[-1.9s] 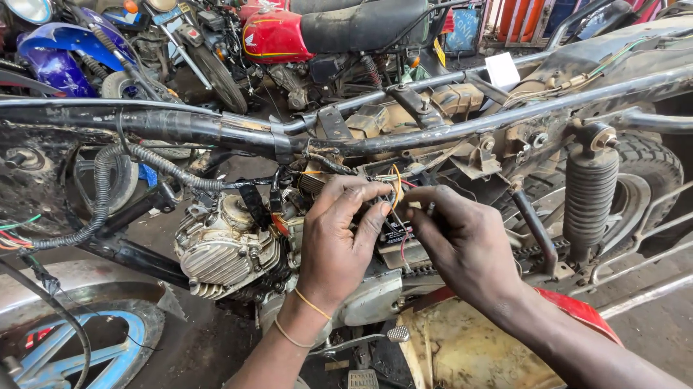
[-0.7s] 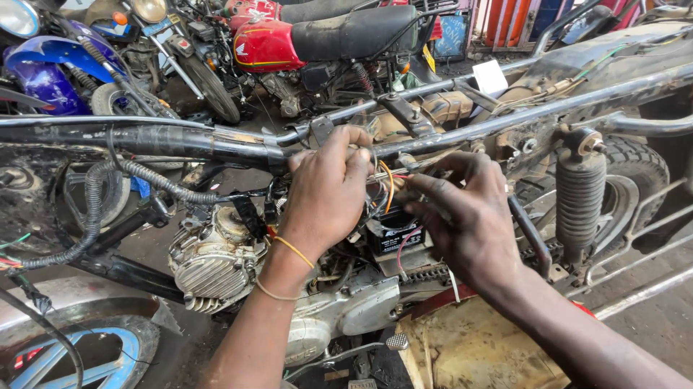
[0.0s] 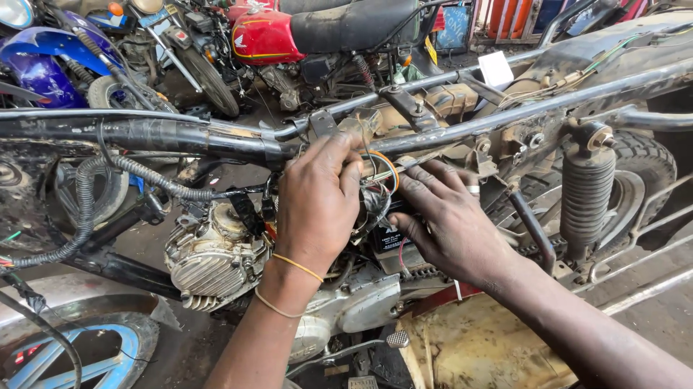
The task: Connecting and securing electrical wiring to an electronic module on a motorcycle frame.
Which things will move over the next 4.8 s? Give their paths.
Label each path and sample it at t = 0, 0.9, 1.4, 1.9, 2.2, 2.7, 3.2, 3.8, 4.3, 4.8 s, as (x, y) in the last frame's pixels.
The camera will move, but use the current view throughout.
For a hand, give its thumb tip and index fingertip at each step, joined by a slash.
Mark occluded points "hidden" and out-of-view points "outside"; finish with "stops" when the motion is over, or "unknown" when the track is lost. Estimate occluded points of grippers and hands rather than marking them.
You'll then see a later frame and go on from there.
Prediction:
yellow and white wires with plastic plug: (390, 170) (386, 211) (397, 198) (392, 204) (375, 214) (348, 231) (365, 249) stops
red harness wire: hidden (406, 187) (409, 189) (418, 193) (415, 194) (410, 196) (410, 196) (409, 207) (397, 194) (397, 194)
thin grey wires with metal terminal: hidden hidden hidden hidden hidden hidden hidden (374, 221) (386, 241) (395, 187)
left hand: (355, 164)/(366, 145) (366, 197)/(384, 195) (345, 179)/(390, 166) (365, 164)/(367, 179) (405, 214)/(403, 223) (333, 266)/(317, 268) (392, 266)/(364, 216) (362, 217)/(398, 203) (371, 215)/(389, 210) (374, 183)/(377, 176)
right hand: (392, 214)/(389, 177) (418, 204)/(426, 188) (417, 199)/(406, 173) (423, 204)/(418, 188) (425, 204)/(418, 185) (416, 210)/(412, 182) (420, 208)/(419, 199) (437, 225)/(450, 211) (388, 308)/(375, 285) (398, 208)/(410, 177)

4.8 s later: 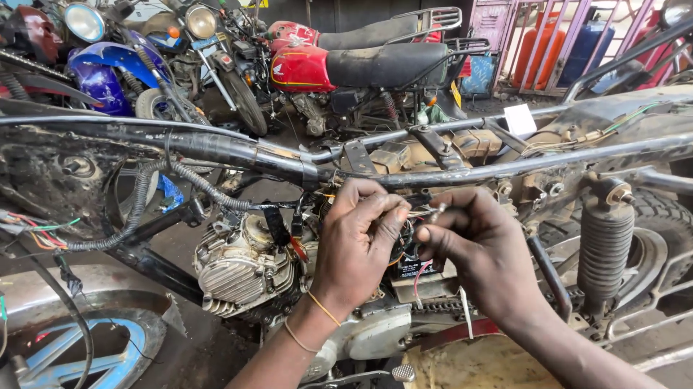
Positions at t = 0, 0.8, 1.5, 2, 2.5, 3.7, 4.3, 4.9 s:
thin grey wires with metal terminal: (420, 214) (412, 235) (405, 236) (408, 229) (423, 231) (422, 237) stops
left hand: (403, 208)/(404, 202) (404, 226)/(413, 225) (395, 227)/(401, 225) (396, 234)/(381, 203) (407, 230)/(416, 224) (416, 238)/(419, 231) (421, 237)/(412, 245) (413, 233)/(412, 236)
right hand: (420, 234)/(434, 207) (413, 244)/(412, 243) (409, 243)/(409, 252) (417, 243)/(418, 252) (428, 240)/(434, 242) (426, 241)/(438, 244) (428, 239)/(442, 249) (429, 257)/(430, 228)

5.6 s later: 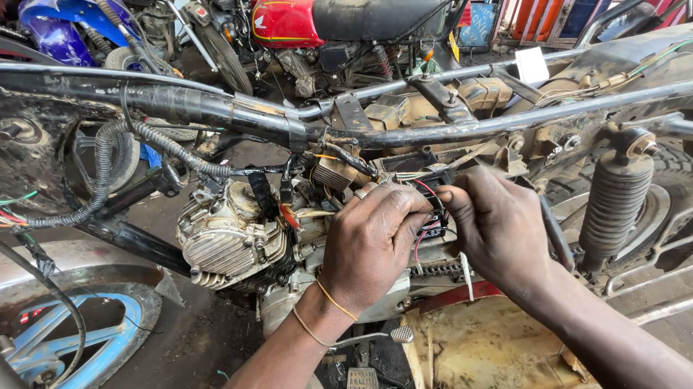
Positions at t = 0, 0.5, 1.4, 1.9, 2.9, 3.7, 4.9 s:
thin grey wires with metal terminal: (435, 202) (437, 215) (448, 209) (482, 230) (407, 221) hidden (395, 183)
left hand: (426, 211)/(427, 213) (426, 208)/(424, 208) (427, 205)/(431, 205) (460, 236)/(465, 227) (460, 270)/(470, 265) (442, 255)/(449, 249) (400, 195)/(393, 193)
right hand: (447, 191)/(472, 209) (447, 208)/(443, 207) (474, 174)/(470, 198) (456, 186)/(460, 187) (445, 171)/(448, 164) (447, 177)/(451, 167) (409, 204)/(414, 200)

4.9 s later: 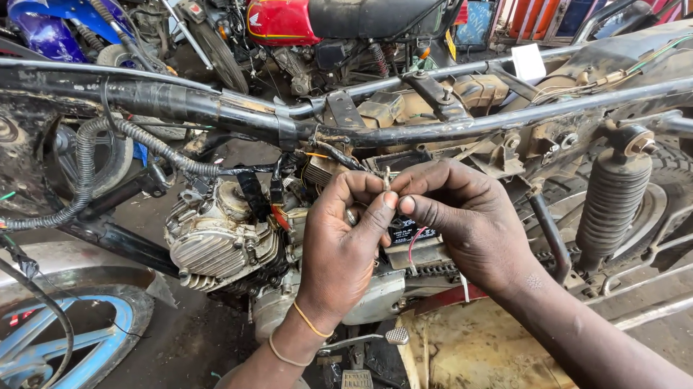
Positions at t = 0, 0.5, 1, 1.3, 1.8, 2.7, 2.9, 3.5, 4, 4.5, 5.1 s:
thin grey wires with metal terminal: (388, 184) (392, 184) (395, 185) (400, 188) (400, 190) (404, 197) (398, 194) (404, 197) (400, 199) (393, 195) (398, 199)
left hand: (393, 196)/(386, 194) (387, 193)/(388, 191) (390, 194)/(391, 193) (397, 199)/(395, 197) (398, 197)/(394, 198) (405, 210)/(392, 210) (398, 206)/(387, 204) (402, 209)/(397, 209) (402, 213)/(398, 211) (393, 207)/(388, 206) (393, 211)/(393, 217)
right hand: (402, 206)/(408, 201) (400, 201)/(410, 201) (403, 198)/(414, 198) (406, 198)/(414, 200) (403, 201)/(406, 204) (408, 204)/(406, 207) (411, 204)/(398, 204) (407, 205)/(410, 208) (407, 203)/(405, 205) (402, 208)/(401, 195) (405, 202)/(415, 178)

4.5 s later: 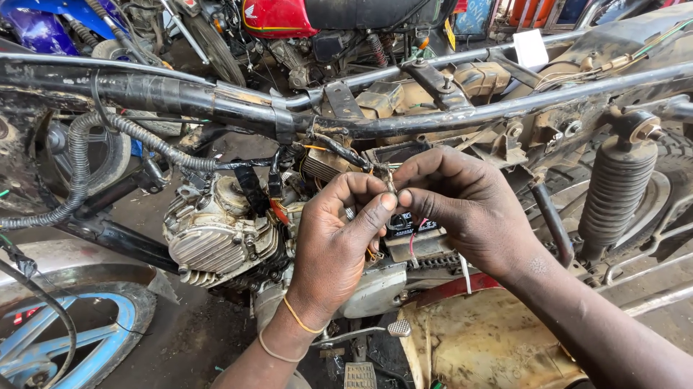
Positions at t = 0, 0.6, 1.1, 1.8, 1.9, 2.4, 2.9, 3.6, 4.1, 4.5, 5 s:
left hand: (391, 198)/(386, 197) (391, 202)/(391, 208) (382, 206)/(390, 202) (394, 202)/(391, 196) (395, 205)/(392, 177) (380, 196)/(384, 184) (387, 207)/(388, 205) (386, 203)/(386, 201) (387, 202)/(382, 190) (379, 195)/(382, 187) (376, 193)/(376, 192)
right hand: (400, 198)/(399, 185) (403, 193)/(413, 168) (396, 199)/(395, 170) (403, 185)/(408, 191) (405, 186)/(407, 193) (405, 196)/(400, 189) (406, 186)/(398, 182) (397, 194)/(399, 196) (400, 198)/(396, 192) (407, 191)/(415, 177) (392, 201)/(384, 186)

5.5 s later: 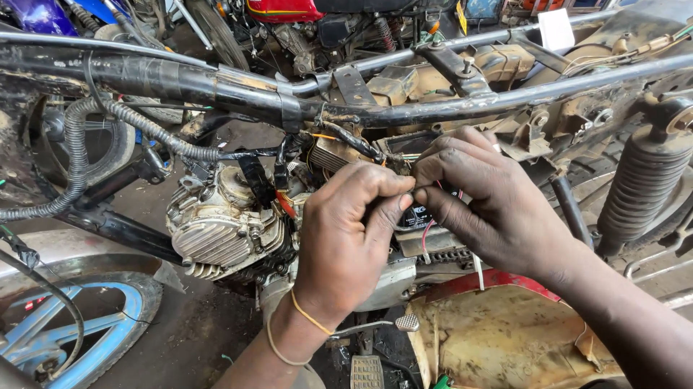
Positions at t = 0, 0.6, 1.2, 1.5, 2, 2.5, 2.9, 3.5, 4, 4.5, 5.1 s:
thin grey wires with metal terminal: (415, 190) (411, 191) (414, 192) (412, 185) (389, 175) (434, 192) hidden hidden hidden hidden hidden
red battery lead with sleeved connector: (423, 238) (423, 238) (423, 238) (423, 238) (453, 213) (508, 203) (552, 198) (521, 189) (518, 191) (512, 193) (509, 190)
left hand: (411, 192)/(409, 192) (402, 200)/(406, 193) (417, 199)/(408, 197) (391, 194)/(388, 203) (364, 195)/(364, 207) (434, 222)/(413, 187) (523, 207)/(553, 166) (493, 195)/(490, 202) (487, 197)/(487, 205) stops
right hand: (419, 193)/(426, 193) (417, 187)/(427, 188) (420, 185)/(426, 194) (470, 163)/(478, 165) (464, 255)/(467, 252) (532, 223)/(519, 210) (516, 217)/(487, 199) (519, 196)/(508, 190) (509, 194)/(513, 206) (497, 199)/(510, 212) (508, 180)/(517, 195)

